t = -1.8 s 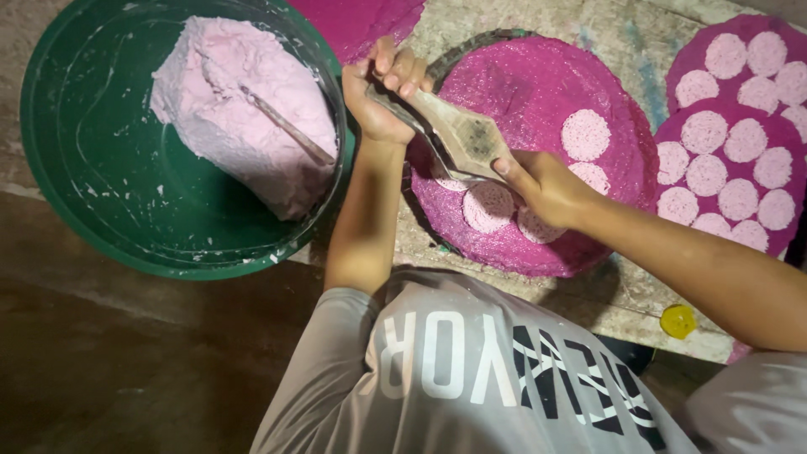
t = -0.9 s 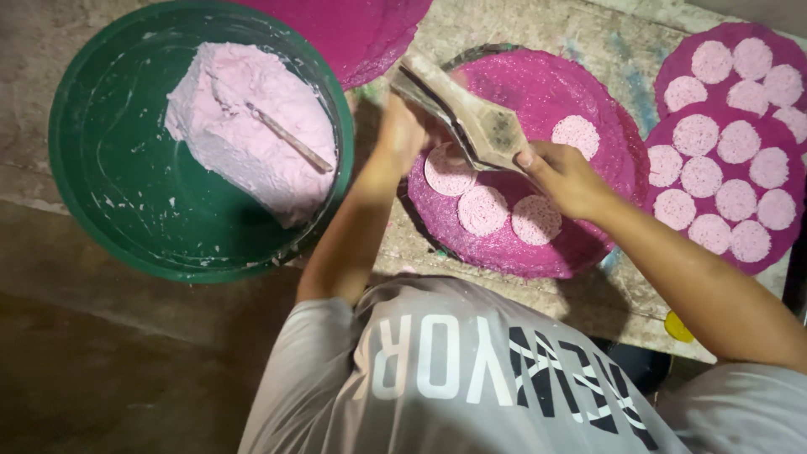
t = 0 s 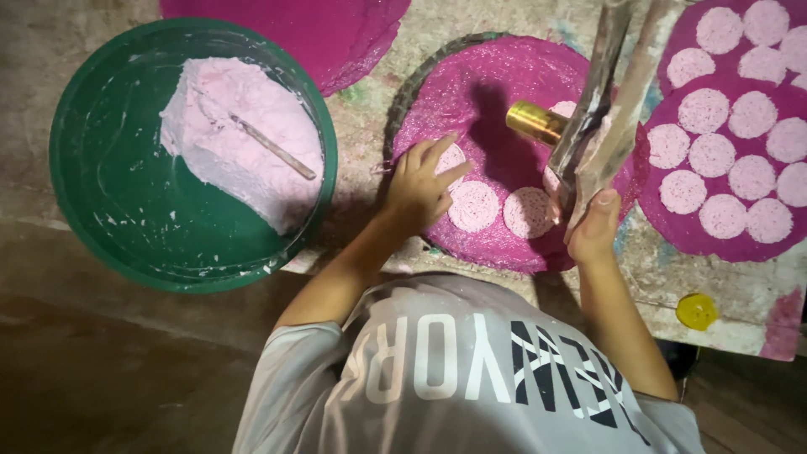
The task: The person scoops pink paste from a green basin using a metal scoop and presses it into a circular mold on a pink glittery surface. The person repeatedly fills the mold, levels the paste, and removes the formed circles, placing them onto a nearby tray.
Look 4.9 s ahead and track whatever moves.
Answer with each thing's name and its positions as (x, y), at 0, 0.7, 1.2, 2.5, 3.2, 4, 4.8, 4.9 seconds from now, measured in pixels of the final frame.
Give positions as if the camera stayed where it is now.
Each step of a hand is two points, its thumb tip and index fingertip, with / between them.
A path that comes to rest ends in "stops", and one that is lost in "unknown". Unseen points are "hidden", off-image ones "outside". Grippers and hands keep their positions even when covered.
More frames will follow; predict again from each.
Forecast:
wooden hand press with brass cylinder: (586, 145) (605, 162) (609, 164) (659, 178) (440, 408) (46, 250) (17, 284) (9, 285)
flat paste-covered spatula: (265, 141) (265, 141) (265, 141) (265, 141) (265, 141) (259, 150) (236, 174) (232, 179)
white ring mold: (441, 165) (439, 167) (437, 170) (512, 155) stops
left hand: (444, 191)/(469, 162) (435, 201)/(459, 182) (440, 195)/(459, 171) (510, 185)/(540, 102) (411, 377)/(440, 339) (86, 272)/(64, 242) (55, 272)/outside (48, 269)/outside
right hand: (614, 197)/(567, 171) (629, 215)/(582, 191) (628, 216)/(581, 194) (666, 236)/(613, 200) (508, 434)/(506, 366) (183, 169)/(133, 116) (194, 211)/(194, 206) (202, 245)/(194, 235)

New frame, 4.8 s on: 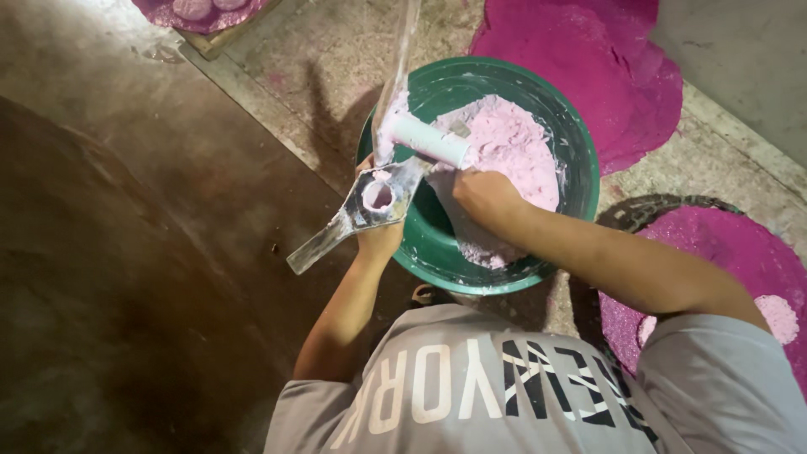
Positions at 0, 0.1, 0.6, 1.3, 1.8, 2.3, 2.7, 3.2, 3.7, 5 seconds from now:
wooden hand press with brass cylinder: (385, 174) (383, 172) (460, 182) (466, 171) (433, 139) (426, 132) (513, 172) (659, 342) outside (793, 300)
flat paste-covered spatula: (535, 192) (531, 193) (519, 198) (507, 198) (473, 198) (468, 202) (486, 190) (510, 175) stops
left hand: (409, 181)/(386, 155) (410, 177)/(384, 151) (466, 195)/(462, 161) (481, 203)/(473, 150) (446, 154)/(438, 119) (447, 144)/(427, 95) (506, 215)/(520, 203) (602, 334)/(631, 297) (783, 365)/outside (721, 207)/(740, 216)
right hand: (469, 196)/(467, 192) (471, 223)/(466, 213) (558, 207)/(549, 201) (530, 231)/(519, 200) (508, 237)/(498, 203) (508, 239)/(495, 215) (565, 177)/(580, 126) (747, 391)/(771, 396) outside/(795, 384) outside

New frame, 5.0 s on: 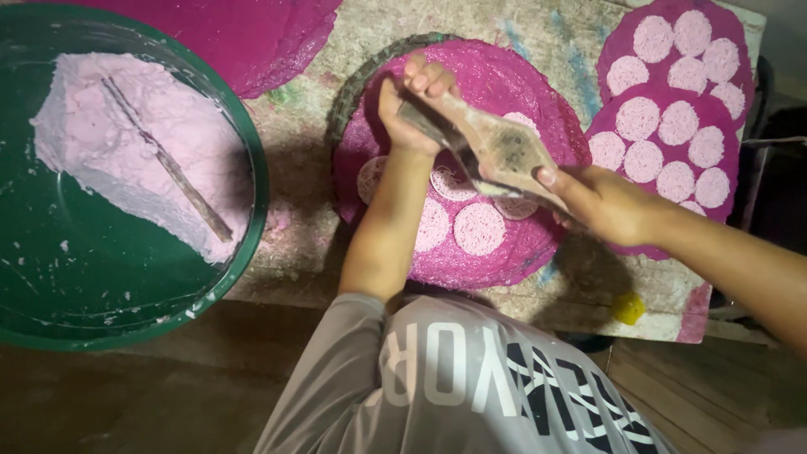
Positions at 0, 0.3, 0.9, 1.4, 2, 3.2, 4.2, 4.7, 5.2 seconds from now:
wooden hand press with brass cylinder: (498, 151) (477, 142) (490, 139) (497, 124) (584, 138) (620, 176) (419, 120) (443, 102) (440, 115)
white ring mold: (456, 175) (456, 175) (456, 175) (456, 175) (460, 171) (409, 127) (411, 142) stops
left hand: (390, 80)/(409, 83) (373, 50)/(386, 57) (396, 50)/(411, 50) (407, 59)/(442, 65) (448, 201)/(452, 130) (389, 112)/(385, 98) (277, 44)/(325, 68) (319, 17)/(352, 47) (329, 37)/(359, 58)
right hand: (538, 173)/(550, 209) (518, 167)/(515, 182) (535, 159)/(534, 204) (549, 156)/(530, 185) (618, 190)/(565, 155) (639, 238)/(592, 194) (463, 132)/(464, 146) (479, 115)/(491, 130) (478, 121)/(492, 152)

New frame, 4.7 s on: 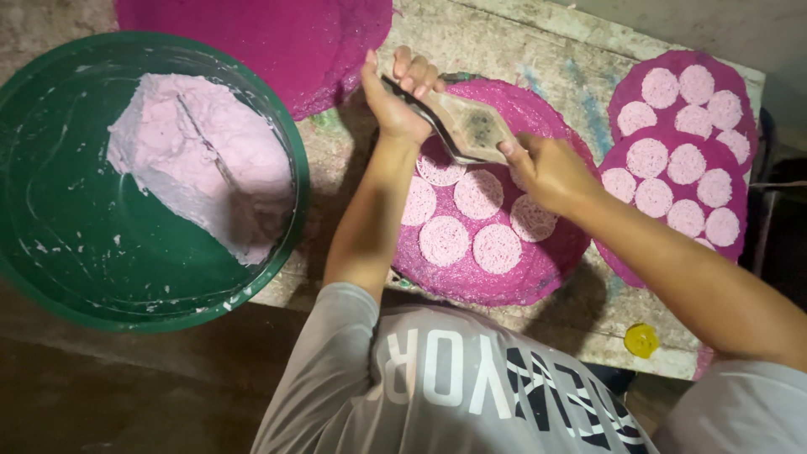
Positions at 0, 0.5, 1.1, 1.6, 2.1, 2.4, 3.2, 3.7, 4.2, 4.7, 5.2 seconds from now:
wooden hand press with brass cylinder: (472, 130) (468, 142) (469, 120) (507, 97) (579, 144) (626, 181) (650, 214) outside (194, 335) outside outside
flat paste-covered spatula: (219, 164) (219, 164) (219, 164) (219, 164) (219, 164) (219, 164) (219, 164) (219, 164) (219, 164) (200, 149) (96, 128)
white ring mold: (441, 161) (441, 161) (441, 161) (441, 161) (440, 160) (439, 156) (463, 99) stops
left hand: (370, 53)/(396, 79) (375, 71)/(400, 89) (377, 44)/(407, 57) (412, 155)/(413, 119) (435, 184)/(432, 122) (445, 190)/(437, 113) (574, 236)/(634, 134) (445, 397)/(461, 381) (226, 360)/(241, 352) outside outside
right hand: (505, 141)/(514, 158) (503, 149)/(514, 178) (506, 131)/(512, 153) (546, 121)/(525, 153) (607, 194)/(559, 195) (642, 226)/(590, 223) (638, 294)/(627, 266) outside/(522, 432) (231, 339)/(226, 338) (178, 202)/(183, 176) (63, 176)/(48, 163)

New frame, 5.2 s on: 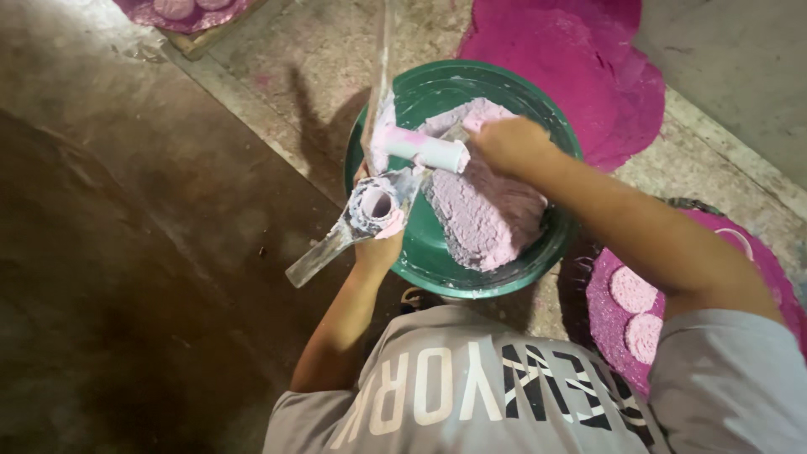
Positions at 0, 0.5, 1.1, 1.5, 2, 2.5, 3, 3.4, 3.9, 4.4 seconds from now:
wooden hand press with brass cylinder: (381, 183) (384, 171) (444, 206) (451, 204) (405, 146) (419, 133) (419, 132) (585, 234) (672, 358) (758, 383)
flat paste-covered spatula: (474, 127) (520, 208) (491, 228) (479, 221) (452, 207) (461, 199) (536, 143) (534, 164) (532, 189) (532, 189)
left hand: (401, 201)/(380, 169) (411, 185)/(386, 149) (459, 232)/(456, 189) (460, 232)/(470, 183) (436, 152)/(413, 107) (435, 150)/(429, 92) (434, 172)/(435, 158) (525, 274)/(563, 260) (630, 360)/(664, 346) (734, 347)/(752, 337)
right hand: (482, 148)/(473, 136) (546, 222)/(524, 217) (555, 248)/(545, 234) (507, 243)/(505, 226) (497, 238)/(485, 206) (501, 227)/(490, 200) (559, 177)/(538, 148) (724, 205)/(645, 140) (751, 421)/(785, 402) outside/(753, 401)

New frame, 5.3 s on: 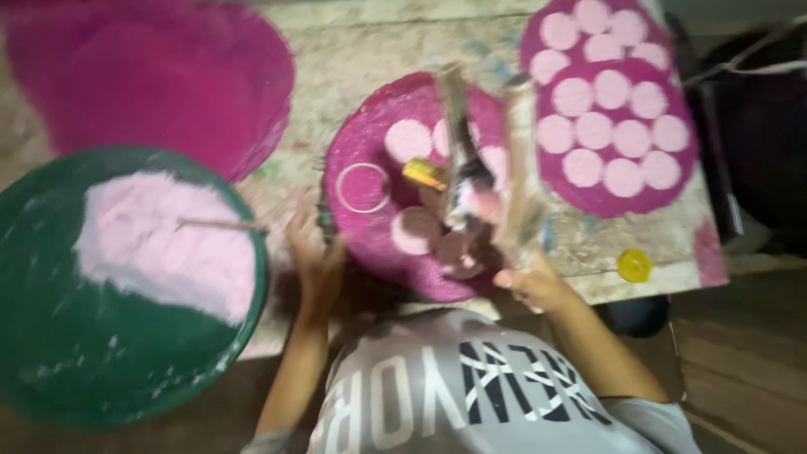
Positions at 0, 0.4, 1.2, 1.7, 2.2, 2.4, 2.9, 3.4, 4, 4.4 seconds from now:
wooden hand press with brass cylinder: (492, 195) (515, 192) (403, 186) (372, 193) (361, 182) (367, 187) (376, 182) (435, 168) (335, 103) (191, 147)
white ring mold: (362, 188) (376, 217) (364, 217) (364, 217) (364, 217) (364, 217) (364, 217) (366, 216) (320, 280) (286, 304)
round tray with pink mesh mats: (429, 187) (405, 190) stops
left hand: (361, 243)/(313, 206) (385, 244)/(346, 184) (291, 158)/(310, 151) (271, 170)/(284, 166) (259, 145)/(278, 147) (273, 154)/(287, 155) (279, 148)/(294, 143) (383, 236)/(350, 181) (348, 299)/(296, 263) (309, 304)/(277, 283)
right hand: (503, 279)/(484, 233) (510, 275)/(490, 223) (452, 191)/(465, 226) (406, 193)/(449, 238) (395, 191)/(425, 214) (403, 194)/(434, 229) (410, 185)/(431, 213) (476, 210)/(449, 211) (344, 140)/(358, 119) (236, 180)/(228, 147)

